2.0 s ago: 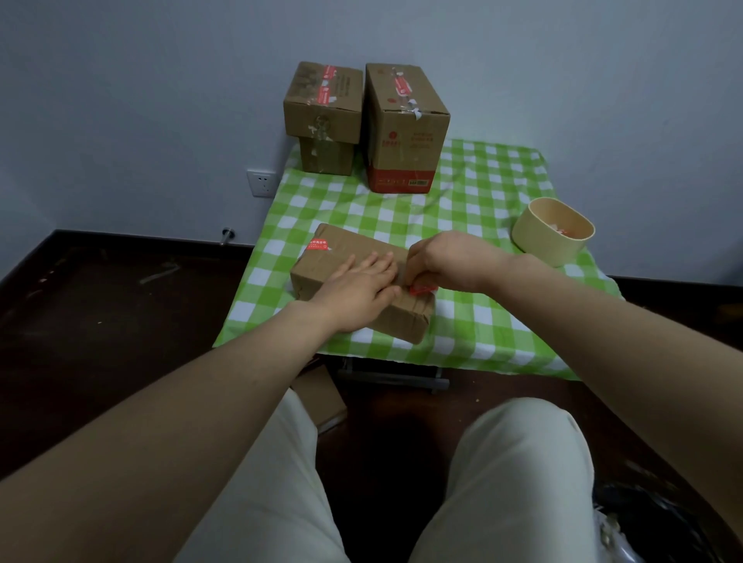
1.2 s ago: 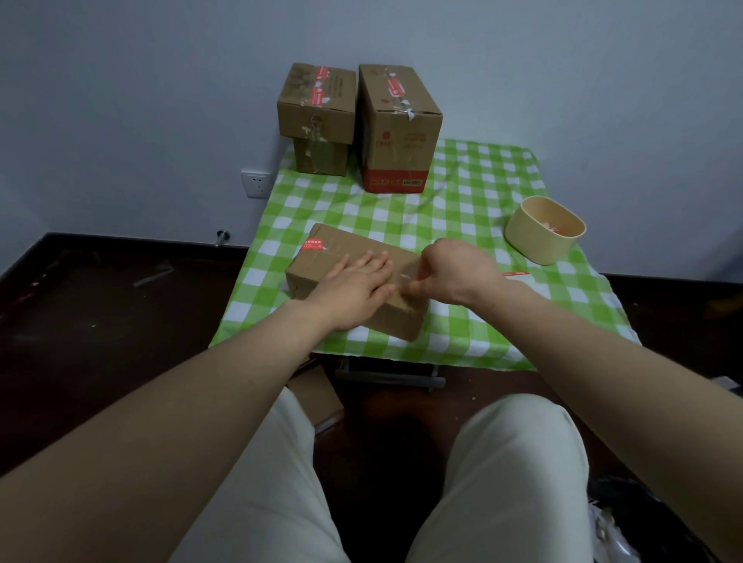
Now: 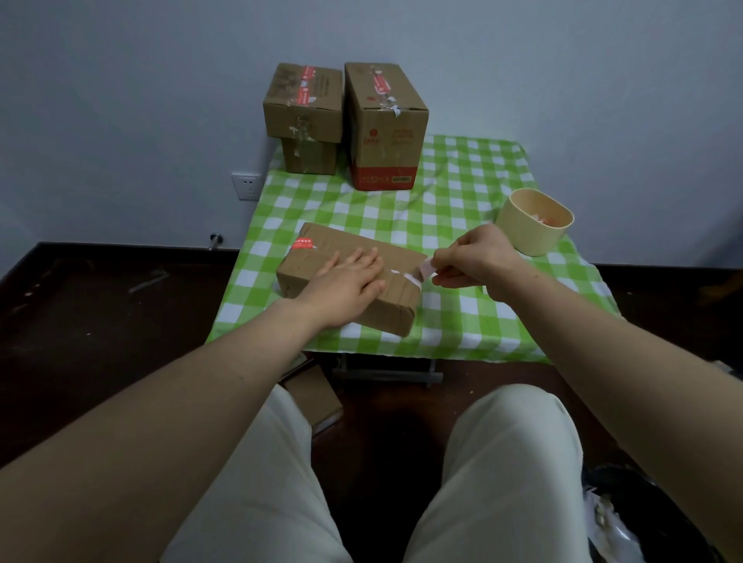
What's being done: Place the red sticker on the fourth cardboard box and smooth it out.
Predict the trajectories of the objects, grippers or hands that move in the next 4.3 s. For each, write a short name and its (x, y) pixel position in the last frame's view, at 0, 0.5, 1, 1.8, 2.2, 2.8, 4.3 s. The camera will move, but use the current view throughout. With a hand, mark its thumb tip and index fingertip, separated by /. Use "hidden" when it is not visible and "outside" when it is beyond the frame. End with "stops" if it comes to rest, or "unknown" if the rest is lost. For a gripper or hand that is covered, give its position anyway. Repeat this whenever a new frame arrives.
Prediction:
red fragile sticker: (427, 269) (439, 272) (456, 284) (441, 257) (418, 244) (416, 258) (399, 262)
left hand: (382, 280)/(383, 253) (396, 282)/(384, 254) (422, 307)/(392, 245) (394, 304)/(393, 254) (420, 246)/(418, 247) (410, 229)/(399, 239) (379, 252)/(368, 235)
right hand: (434, 263)/(439, 271) (450, 274)/(453, 284) (463, 289)/(464, 294) (441, 262)/(443, 260) (419, 271)/(409, 264) (424, 269)/(415, 259) (424, 266)/(426, 258)

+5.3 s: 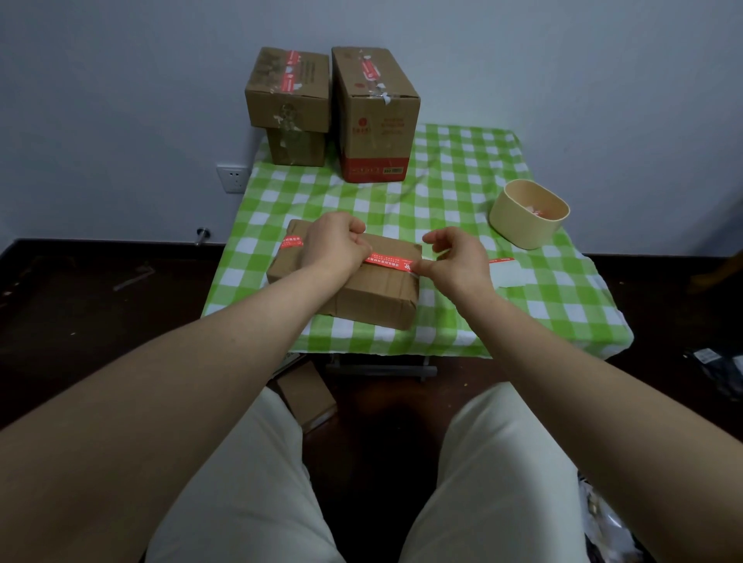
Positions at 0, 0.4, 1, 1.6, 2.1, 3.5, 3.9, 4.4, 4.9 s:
small oblong brown cardboard box: (346, 274) (346, 273) (346, 275) (345, 275) (333, 273) (329, 277) (329, 273) (332, 271) (371, 272)
red fragile sticker: (389, 262) (385, 263) (390, 268) (377, 261) (365, 255) stops
left hand: (365, 241)/(360, 225) (367, 244)/(362, 226) (350, 237)/(356, 227) (387, 317)/(389, 246) (368, 312)/(363, 240) (370, 312)/(366, 246) (357, 311)/(350, 239) (284, 257)/(276, 247) (309, 273)/(285, 247)
right hand: (415, 261)/(421, 244) (379, 299)/(391, 254) (374, 332)/(387, 253) (389, 327)/(392, 249) (431, 345)/(435, 286) (367, 326)/(362, 252) (396, 328)/(384, 252) (379, 299)/(377, 254) (398, 244)/(408, 205)

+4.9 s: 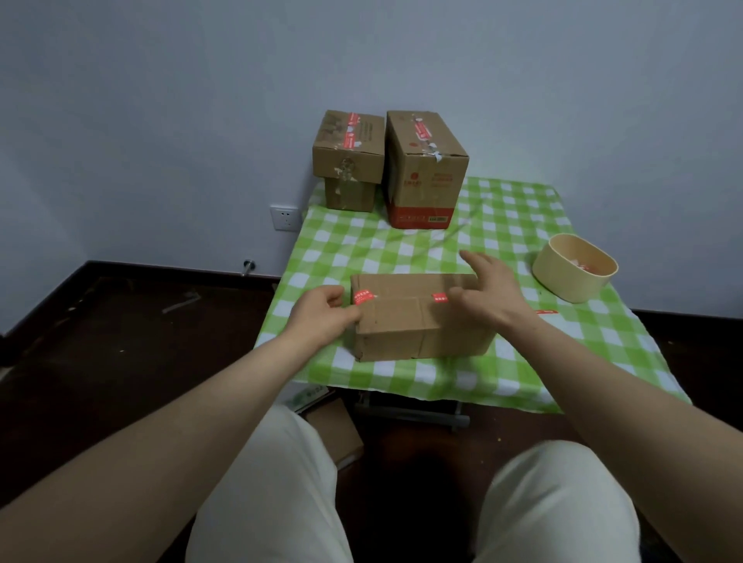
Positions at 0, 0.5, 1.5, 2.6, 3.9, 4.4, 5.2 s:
small oblong brown cardboard box: (423, 316) (419, 315) (392, 271) (392, 273) (391, 269) (393, 270) (388, 266)
red fragile sticker: (363, 297) (363, 297) (420, 233) (418, 237) (410, 229) (412, 231) (419, 215)
left hand: (363, 312)/(340, 286) (370, 313)/(353, 278) (417, 272)/(397, 219) (415, 272)/(400, 224) (410, 267)/(395, 217) (410, 267)/(394, 221) (403, 261)/(384, 219)
right hand: (449, 290)/(458, 254) (404, 346)/(391, 256) (412, 209)/(404, 214) (406, 210)/(397, 220) (399, 217)/(402, 208) (405, 222)/(391, 214) (422, 202)/(409, 198)

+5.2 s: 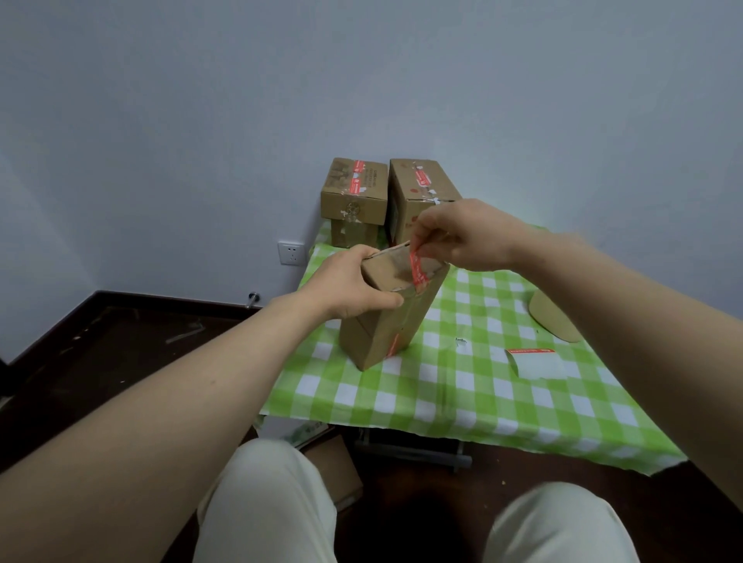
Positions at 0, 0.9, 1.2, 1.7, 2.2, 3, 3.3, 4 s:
small oblong brown cardboard box: (390, 305) (383, 300) (385, 299) (383, 298) (378, 281) (394, 336) stops
red fragile sticker: (418, 266) (423, 269) (426, 274) (431, 278) (455, 272) (415, 291) (388, 302) (354, 299)
left hand: (404, 302)/(387, 262) (392, 286)/(374, 251) (393, 285)/(375, 251) (393, 284)/(371, 248) (367, 250)/(347, 253) (403, 300)/(386, 296) (371, 318)/(364, 298) (336, 300)/(329, 290)
right hand: (421, 249)/(410, 245) (439, 259)/(432, 257) (448, 265)/(440, 262) (456, 270)/(448, 268) (457, 254)/(463, 249) (413, 290)/(423, 295) (401, 296)/(406, 296) (376, 295)/(380, 299)

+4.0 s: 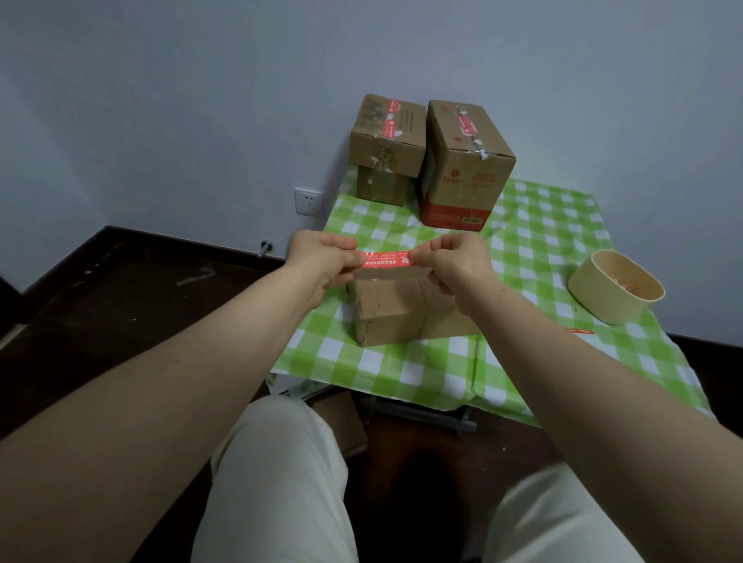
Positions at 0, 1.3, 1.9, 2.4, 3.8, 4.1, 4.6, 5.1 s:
red fragile sticker: (385, 259) (378, 282) (380, 282) (383, 284) (376, 281) stops
left hand: (366, 258)/(358, 246) (362, 282)/(341, 262) (358, 281)/(338, 272) (390, 336)/(378, 270) (379, 325)/(338, 251) (388, 329)/(374, 267) (389, 339)/(376, 268) (439, 334)/(435, 257)
right hand: (411, 257)/(415, 261) (395, 273)/(406, 271) (419, 263)/(414, 258) (400, 333)/(386, 273) (391, 329)/(383, 255) (389, 337)/(378, 271) (386, 341)/(379, 273) (458, 315)/(453, 252)

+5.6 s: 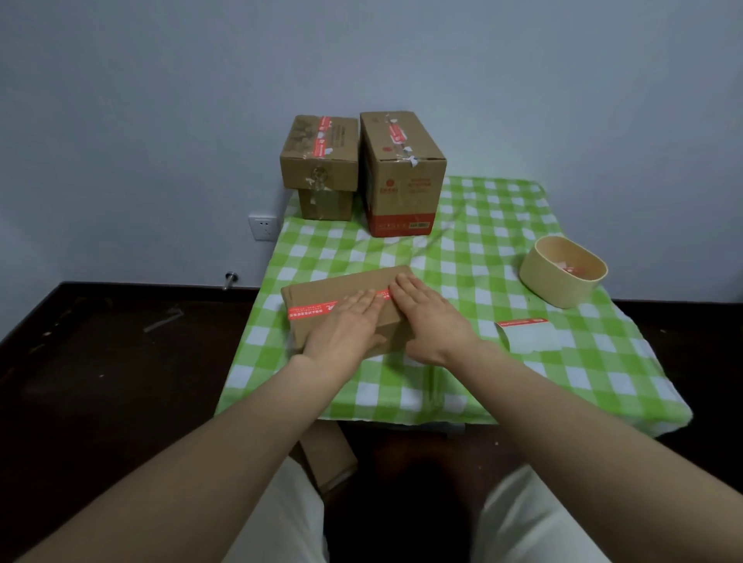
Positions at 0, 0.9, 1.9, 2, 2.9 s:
small oblong brown cardboard box: (356, 312) (360, 317) (427, 254) (462, 234) (471, 189)
left hand: (387, 329)/(384, 279) (320, 348)/(301, 295) (349, 316)/(301, 247) (369, 302)/(326, 246) (397, 217)/(399, 218)
right hand: (409, 338)/(390, 274) (350, 359)/(319, 300) (472, 307)/(502, 250) (493, 282)/(529, 246) (467, 188)/(476, 202)

